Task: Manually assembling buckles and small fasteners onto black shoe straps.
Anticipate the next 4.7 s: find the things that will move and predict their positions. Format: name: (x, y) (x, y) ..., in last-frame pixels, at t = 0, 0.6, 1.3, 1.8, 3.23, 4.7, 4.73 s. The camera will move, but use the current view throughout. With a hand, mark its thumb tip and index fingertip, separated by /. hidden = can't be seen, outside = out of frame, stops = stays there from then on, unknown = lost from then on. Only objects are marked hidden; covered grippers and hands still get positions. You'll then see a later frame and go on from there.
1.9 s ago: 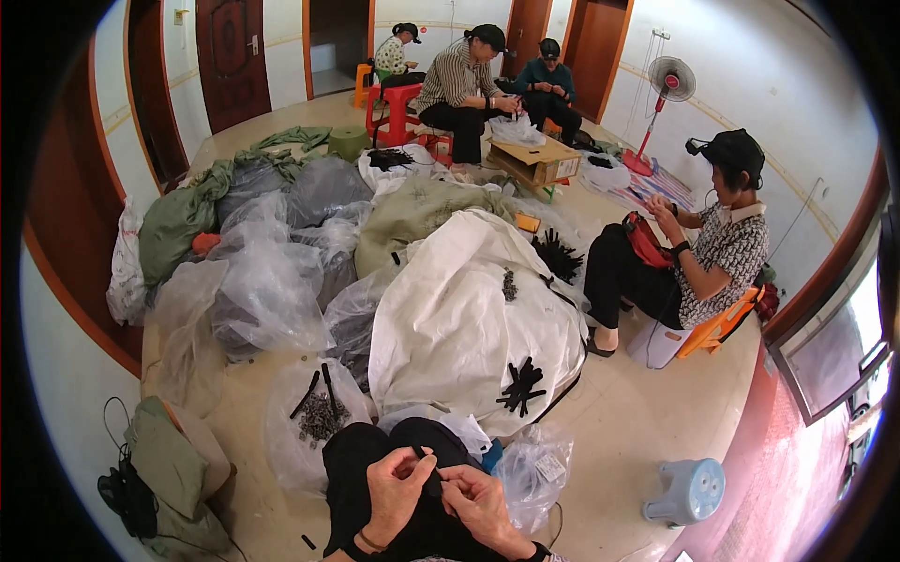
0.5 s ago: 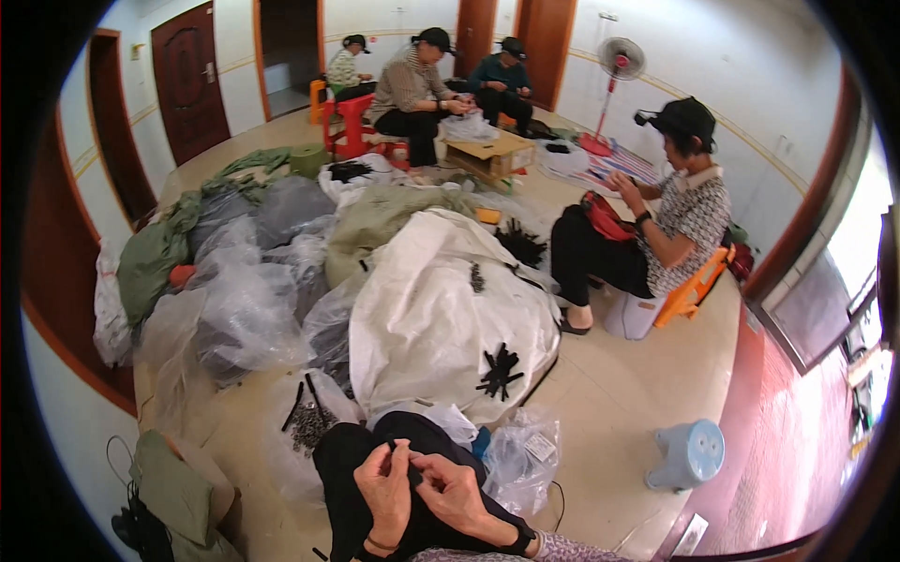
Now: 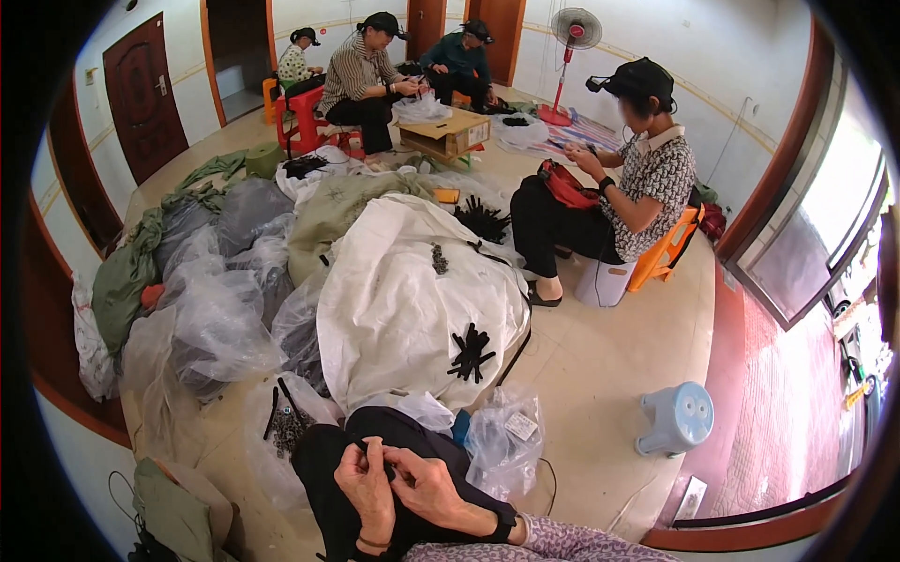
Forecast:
black shoe strap with metal buckle: (384, 464) (381, 466) (378, 462) (375, 464) (392, 451) (414, 452) (414, 450)
left hand: (374, 439)/(377, 462) (367, 443)/(376, 448) (364, 436)/(373, 442) (366, 440)/(372, 449) (393, 457)/(410, 453) (399, 477)/(417, 486) (400, 476)/(417, 484)
right hand: (392, 476)/(385, 449) (388, 478)/(380, 454) (384, 471)/(380, 448) (386, 474)/(380, 450) (402, 466)/(400, 462) (433, 452)/(413, 436) (433, 449)/(413, 433)

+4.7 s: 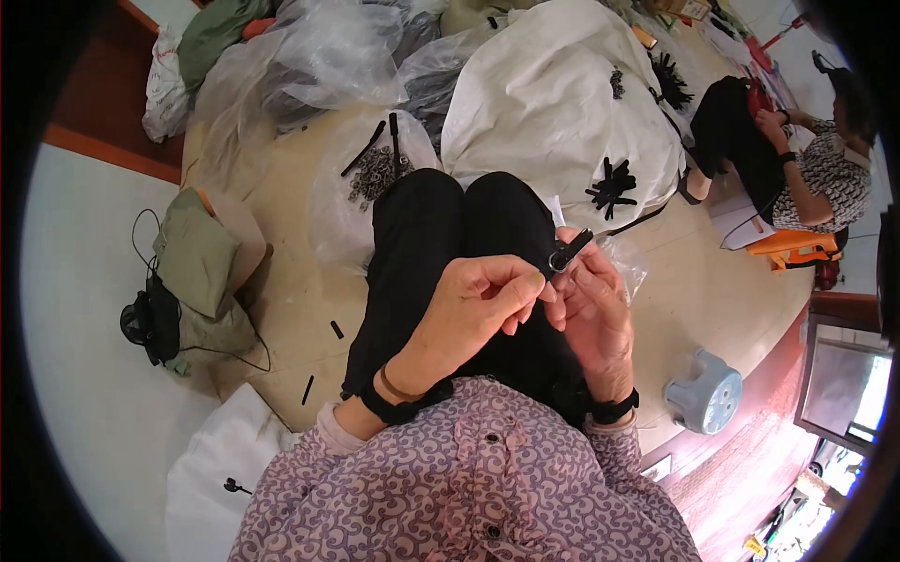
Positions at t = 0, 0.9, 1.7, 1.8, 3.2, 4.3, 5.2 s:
black shoe strap with metal buckle: (567, 254) (544, 277) (522, 280) (522, 281) (529, 281) (522, 294) (490, 261)
left hand: (539, 279)/(547, 300) (526, 289)/(530, 301) (514, 281)/(511, 308) (513, 281)/(509, 309) (514, 276)/(515, 304) (522, 295)/(522, 312) (492, 272)/(496, 281)
right hand: (588, 265)/(565, 232) (559, 268)/(540, 262) (535, 273)/(514, 271) (536, 272)/(515, 270) (548, 270)/(540, 259) (532, 277)/(523, 276) (501, 298)/(494, 295)

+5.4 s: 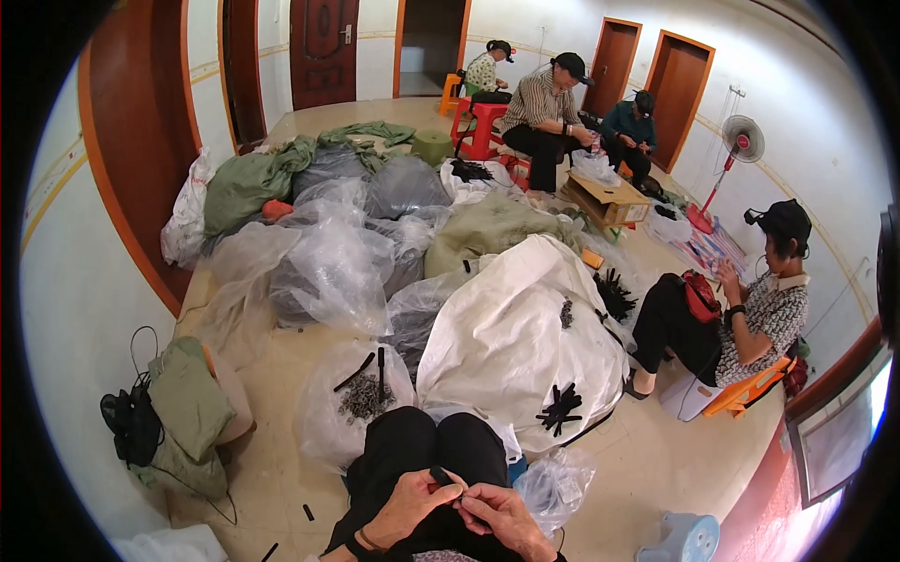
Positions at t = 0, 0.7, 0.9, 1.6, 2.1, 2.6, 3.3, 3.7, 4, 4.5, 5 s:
black shoe strap with metal buckle: (446, 481) (447, 539) hidden hidden hidden hidden hidden (444, 547) (447, 560) stops
left hand: (456, 485)/(462, 489) (444, 535)/(451, 530) (436, 559)/(440, 554) (441, 557)/(453, 560) (446, 548)/(456, 547) (455, 531)/(456, 540) (447, 549)/(444, 561) (435, 556)/(445, 555) outside outside (438, 558)/(446, 558)
right hand: (466, 499)/(458, 503) (454, 535)/(446, 540) (452, 558)/outside (453, 556)/outside (460, 535)/(452, 537) (461, 527)/(454, 526) (458, 550)/(462, 542) (449, 549)/(452, 539) (453, 554)/(455, 546) (455, 556)/(459, 549) (453, 553)/(449, 557)

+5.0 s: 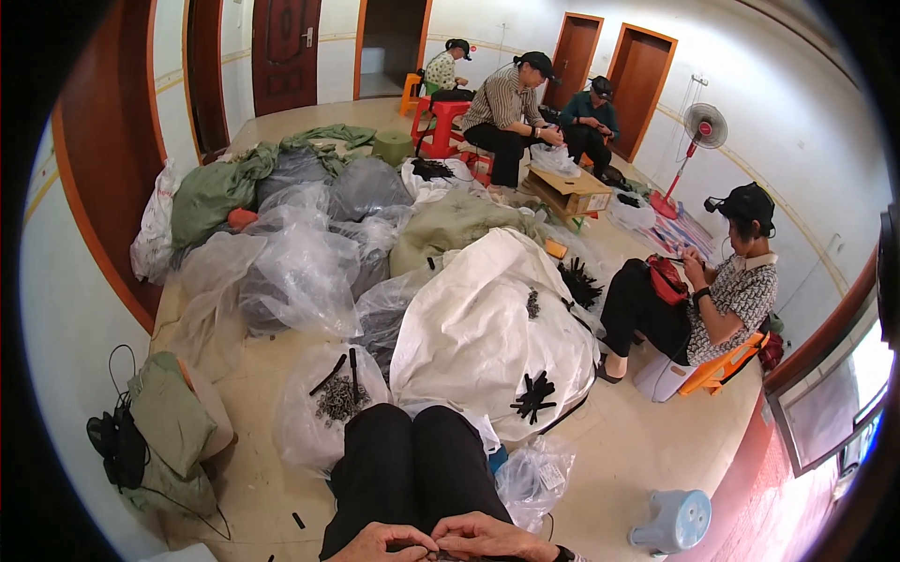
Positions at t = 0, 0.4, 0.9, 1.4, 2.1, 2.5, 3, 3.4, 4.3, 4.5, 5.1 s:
black shoe strap with metal buckle: (435, 552) (429, 560) (439, 549) (440, 460) (455, 501) (457, 481) (464, 470) (458, 471) (459, 473) stops
left hand: (429, 550)/(437, 550) outside (430, 554)/(439, 553) (432, 490)/(437, 457) (436, 508)/(429, 502) (448, 491)/(455, 494) (452, 485)/(451, 476) (448, 484)/(452, 477) (448, 470)/(455, 478) (450, 469)/(454, 479) (456, 472)/(452, 480)
right hand: (443, 545)/(440, 549) outside (447, 542)/(449, 547) (443, 502)/(439, 495) (461, 504)/(465, 506) (487, 475)/(492, 463) (486, 469)/(475, 467) (478, 473)/(469, 470) (472, 480)/(472, 482) (472, 483)/(475, 481) (473, 488)/(475, 481)

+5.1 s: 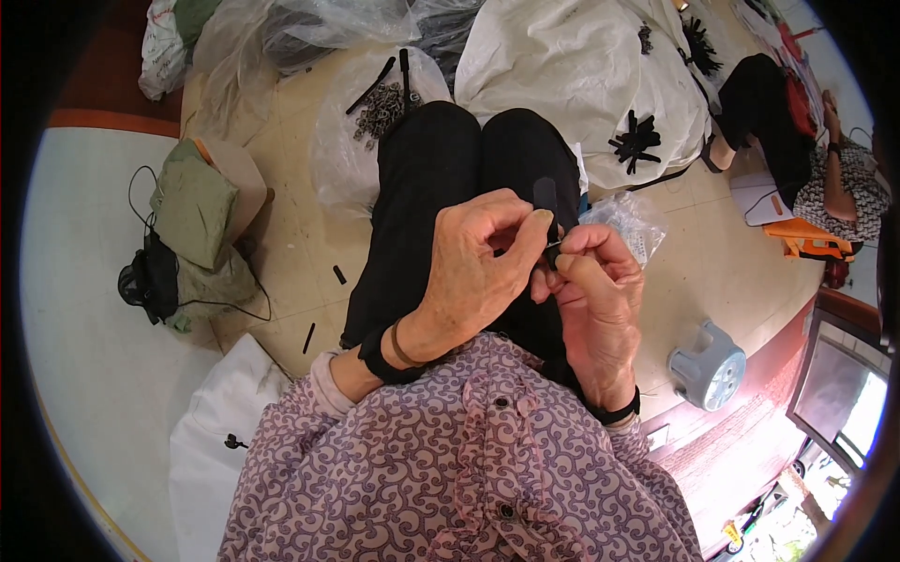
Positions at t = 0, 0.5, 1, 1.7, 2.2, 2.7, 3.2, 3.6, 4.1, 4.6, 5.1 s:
black shoe strap with metal buckle: (551, 232) (549, 230) (544, 231) (541, 241) (534, 239) (537, 255) (529, 246) (533, 246) (537, 244) (541, 253) (540, 253)
left hand: (542, 220)/(533, 232) (539, 230)/(529, 238) (538, 222)/(531, 236) (532, 242)/(526, 255) (523, 230)/(520, 245) (525, 240)/(530, 187) (519, 255)/(531, 239) (527, 272)/(532, 241) (531, 272)/(524, 248) (534, 274)/(526, 256) (533, 275)/(523, 260)
right hand: (565, 255)/(570, 243) (563, 252)/(569, 245) (561, 260)/(564, 246) (557, 260)/(562, 244) (543, 265)/(549, 236) (547, 267)/(548, 241) (547, 264)/(547, 242) (553, 266)/(557, 240) (555, 269)/(576, 244) (560, 275)/(580, 251) (556, 276)/(570, 248)

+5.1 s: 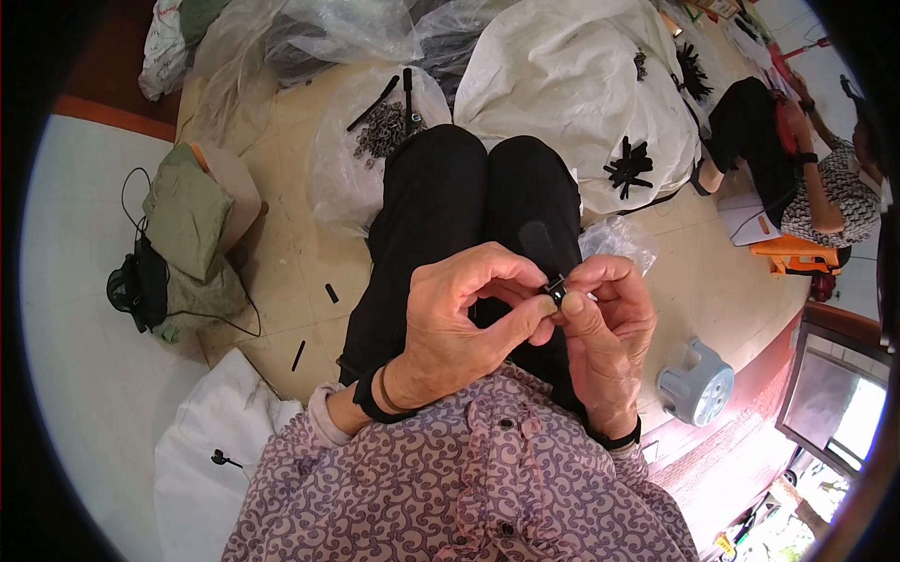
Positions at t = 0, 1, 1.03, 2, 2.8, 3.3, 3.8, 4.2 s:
black shoe strap with metal buckle: (551, 277) (552, 296) (553, 297) (548, 305) (517, 352) (506, 367) (508, 370) (521, 362)
left hand: (544, 298)/(536, 284) (544, 343)/(534, 302) (544, 343)/(534, 302) (550, 342)/(537, 309) (517, 367)/(513, 344) (513, 387)/(508, 367) (519, 388)/(503, 369) (529, 375)/(523, 351)
right hand: (566, 299)/(579, 272) (566, 323)/(572, 296) (565, 324)/(572, 297) (564, 330)/(566, 307) (530, 351)/(526, 344) (512, 364)/(507, 362) (512, 366)/(511, 357) (524, 343)/(517, 340)

